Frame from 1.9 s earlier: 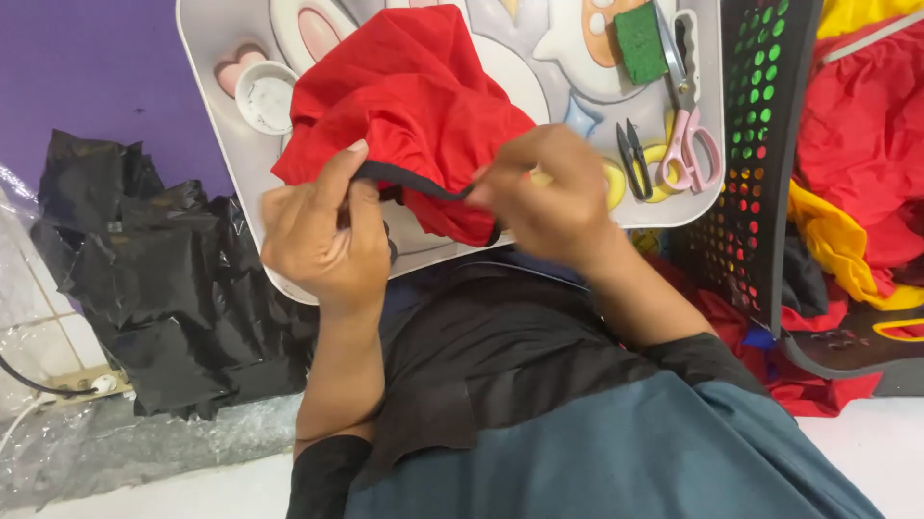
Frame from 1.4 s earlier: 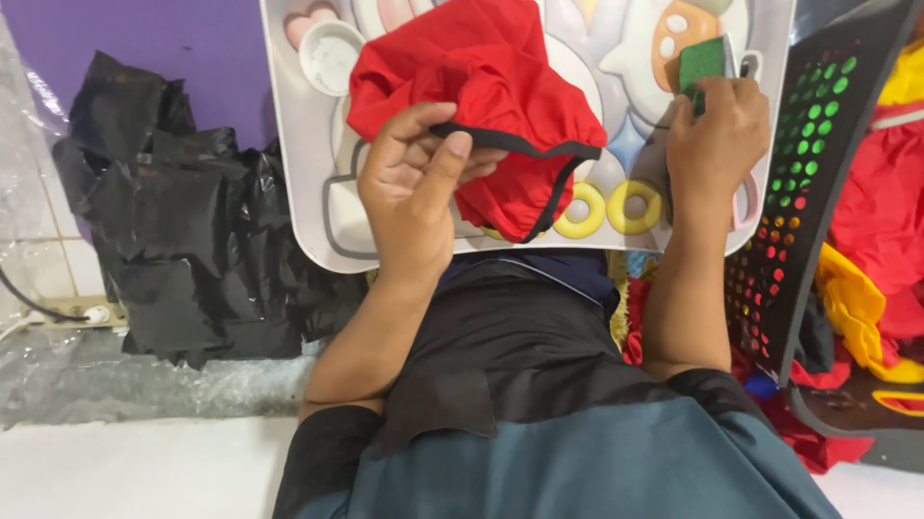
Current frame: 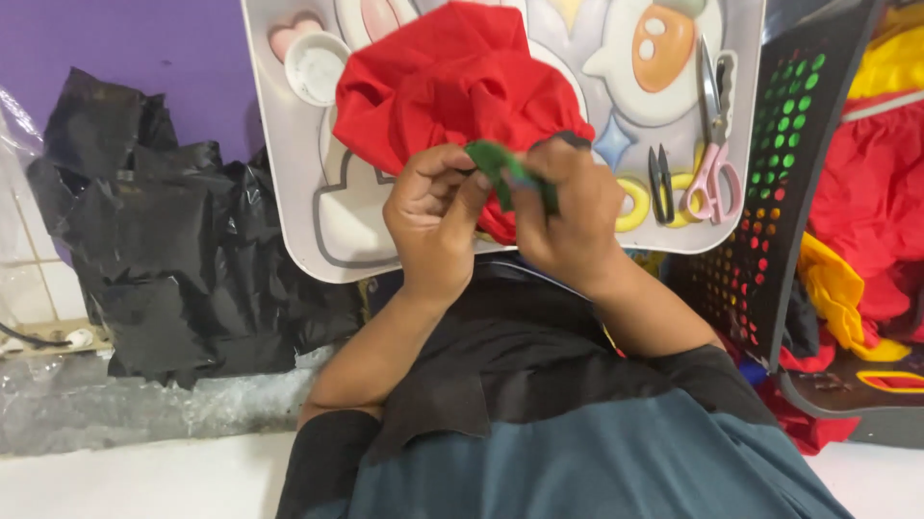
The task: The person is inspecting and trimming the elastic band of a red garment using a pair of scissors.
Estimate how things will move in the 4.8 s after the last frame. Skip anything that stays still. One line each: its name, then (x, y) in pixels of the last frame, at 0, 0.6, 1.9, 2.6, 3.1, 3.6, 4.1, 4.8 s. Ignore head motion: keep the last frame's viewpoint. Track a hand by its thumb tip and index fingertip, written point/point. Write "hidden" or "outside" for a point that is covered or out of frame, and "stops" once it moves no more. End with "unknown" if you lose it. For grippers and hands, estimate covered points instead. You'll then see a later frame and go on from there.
red garment with black elastic trim: (459, 98) (456, 104) (464, 119) (455, 120) (470, 126) (472, 163) (461, 138) (450, 142)
green scouring pad: (508, 173) (500, 169) (680, 88) (690, 122) stops
left hand: (491, 173)/(474, 157) (472, 167)/(462, 148) (480, 189)/(462, 157) (462, 166)/(462, 147) (406, 173)/(412, 189) (422, 209)/(409, 211) (471, 175)/(491, 162) (392, 145)/(417, 173)
right hand: (509, 167)/(515, 158) (499, 166)/(527, 185) (685, 96)/(696, 50) (527, 150)/(521, 152) (587, 126)/(586, 120) (621, 113)/(629, 107) (502, 158)/(526, 140) (590, 116)/(569, 113)

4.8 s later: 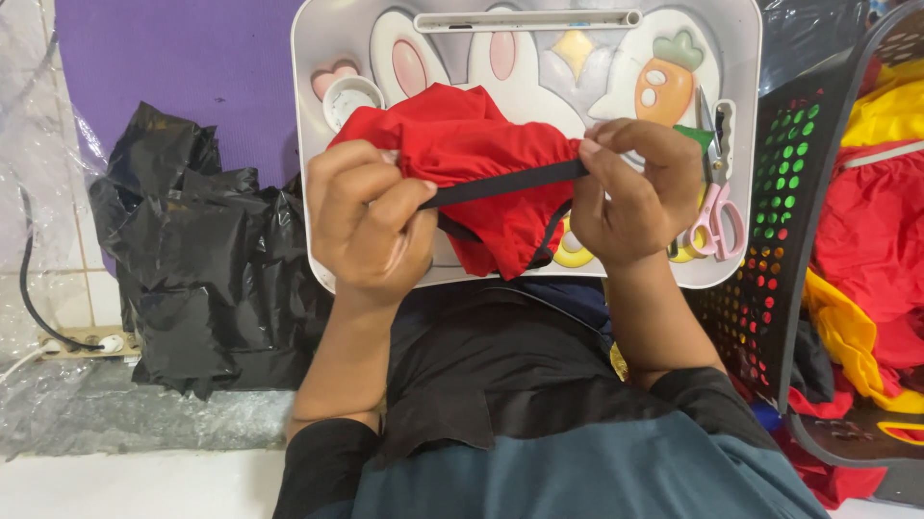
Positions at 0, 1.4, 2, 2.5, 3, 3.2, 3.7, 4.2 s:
red garment with black elastic trim: (469, 161) (485, 174) (478, 166) (484, 173) (466, 154) (465, 164) (475, 132) (460, 146)
left hand: (418, 161)/(439, 187) (421, 167)/(431, 186) (464, 169)/(470, 177) (452, 173)/(471, 184) (491, 214)/(513, 205) (442, 167)/(454, 169) (338, 152)/(342, 192) (464, 194)/(456, 173)
right hand: (595, 143)/(576, 141) (621, 135)/(624, 139) (507, 208)/(517, 186) (640, 196)/(638, 220) (506, 210)/(516, 173) (542, 136)/(544, 147) (657, 68)/(649, 120) (616, 154)/(606, 129)

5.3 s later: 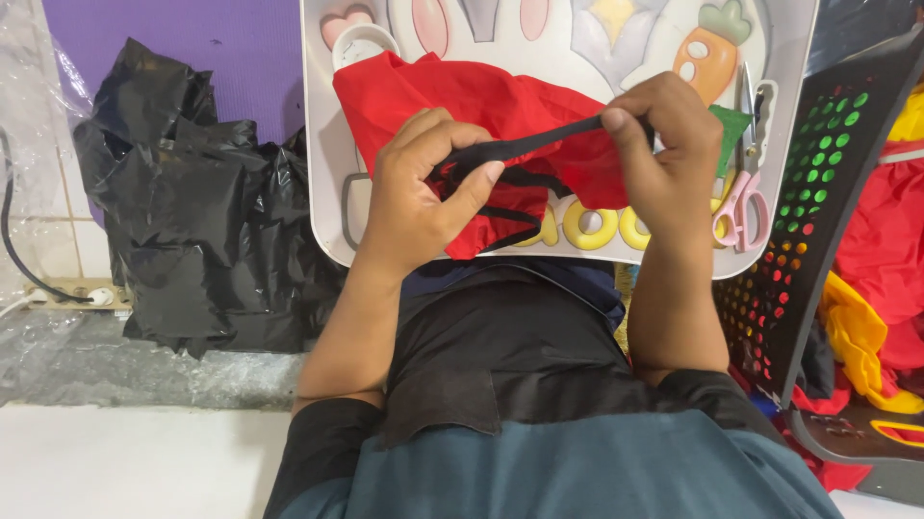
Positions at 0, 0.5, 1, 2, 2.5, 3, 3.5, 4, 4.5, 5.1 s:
red garment with black elastic trim: (484, 127) (519, 126) (532, 135) (533, 132) (529, 136) (530, 139) (530, 139) (530, 136) (525, 136) (522, 138)
pink-handled scissors: (745, 173) (745, 173) (745, 173) (745, 170) (743, 171) (772, 176) (615, 201) (598, 205) (599, 209) (612, 215)
left hand: (495, 172)/(493, 156) (525, 172)/(527, 161) (549, 155)/(554, 148) (548, 161)/(538, 155) (540, 158)/(535, 143) (534, 154)/(531, 140) (547, 158)/(542, 149) (547, 167)/(542, 160) (543, 168)/(537, 162) (549, 169)/(546, 160)
right hand: (608, 116)/(610, 123) (542, 175)/(541, 162) (571, 151)/(571, 137) (730, 220)/(755, 207) (724, 224)/(748, 206) (730, 241)/(744, 211) (570, 293)/(615, 230) (574, 271)/(610, 234) (583, 272)/(610, 235) (584, 291)/(617, 244)

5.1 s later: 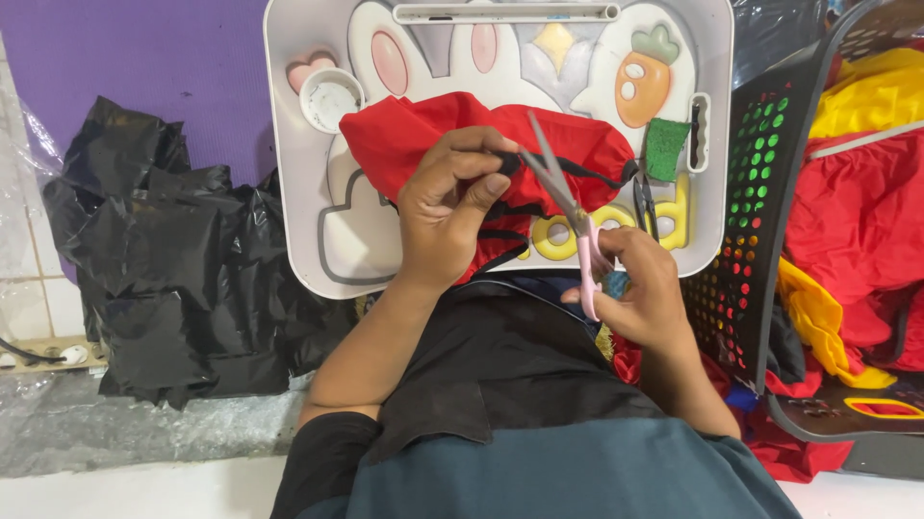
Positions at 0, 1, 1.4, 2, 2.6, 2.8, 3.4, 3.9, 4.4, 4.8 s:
pink-handled scissors: (579, 219) (605, 211) (578, 222) (574, 225) (743, 166) (720, 172) (709, 166) (699, 168) stops
black thread snips: (644, 205) (644, 205) (644, 205) (644, 205) (644, 205) (644, 205) (644, 205) (649, 201) (682, 207) (517, 181)
left hand: (513, 179)/(510, 171) (503, 177)/(512, 177) (502, 181)/(515, 181) (497, 185)/(511, 194) (491, 193)/(496, 178) (476, 184)/(490, 172) (486, 193)/(474, 181) (484, 173)/(482, 168) (485, 161)/(485, 157) (495, 166)/(498, 157)
right hand: (560, 294)/(587, 246) (591, 273)/(613, 238) (587, 284)/(608, 245) (593, 275)/(609, 248) (700, 219)/(724, 204) (701, 223)/(719, 207) (701, 223)/(725, 197) (644, 215)/(670, 198) (684, 209)/(700, 182) (529, 195)/(542, 156)

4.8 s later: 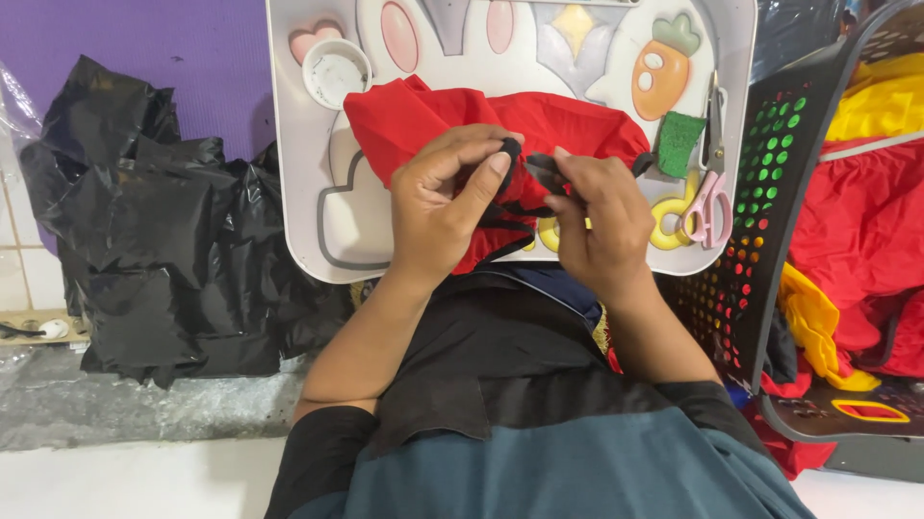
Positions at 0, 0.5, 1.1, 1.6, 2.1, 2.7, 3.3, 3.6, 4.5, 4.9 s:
red garment with black elastic trim: (491, 144) (480, 143) (484, 145) (484, 144) (485, 142) (481, 141) (499, 145) (503, 159) (515, 159) (517, 159)
black thread snips: (550, 174) (544, 166) (517, 168) (522, 167) (560, 172) (547, 187) (605, 182) (609, 151) (606, 185) (606, 184)
left hand: (514, 159)/(517, 149) (507, 155)/(519, 151) (506, 150)/(520, 150) (506, 157)/(521, 151) (514, 162)/(519, 146) (528, 172)/(523, 157) (531, 184)/(536, 171) (529, 185)/(540, 183) (529, 173)/(534, 167) (533, 179)/(541, 176)
right hand: (542, 190)/(559, 151) (555, 179)/(563, 143) (535, 187)/(544, 146) (542, 182)/(547, 150) (566, 184)/(578, 142) (547, 201)/(554, 158) (560, 180)/(589, 157) (555, 177)/(577, 144) (558, 210)/(572, 169) (557, 208)/(565, 174)

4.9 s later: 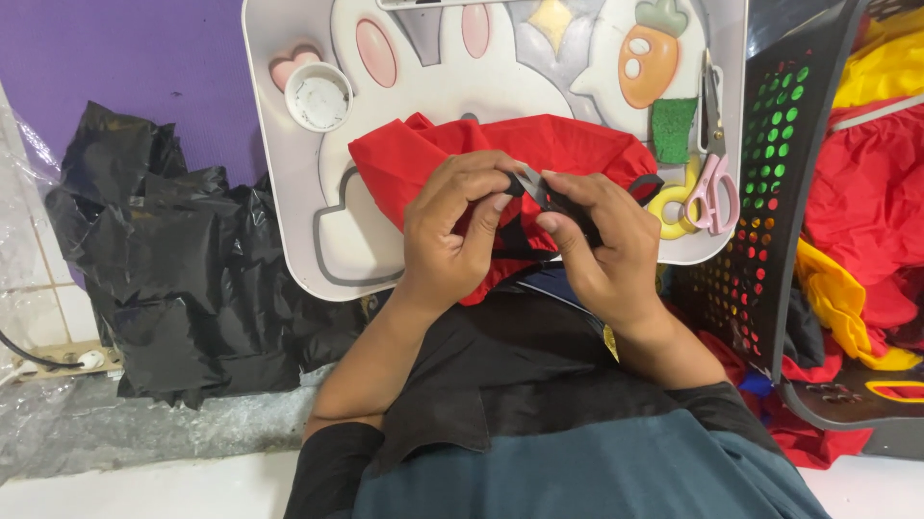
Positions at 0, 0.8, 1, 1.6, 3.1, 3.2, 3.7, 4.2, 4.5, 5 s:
right hand: (540, 214)/(547, 178) (544, 216)/(550, 179) (542, 212)/(545, 177) (538, 216)/(543, 179) (536, 214)/(538, 177) (534, 214)/(537, 177) (534, 211)/(537, 177) (538, 216)/(537, 179) (539, 210)/(537, 179) (573, 205)/(569, 171)

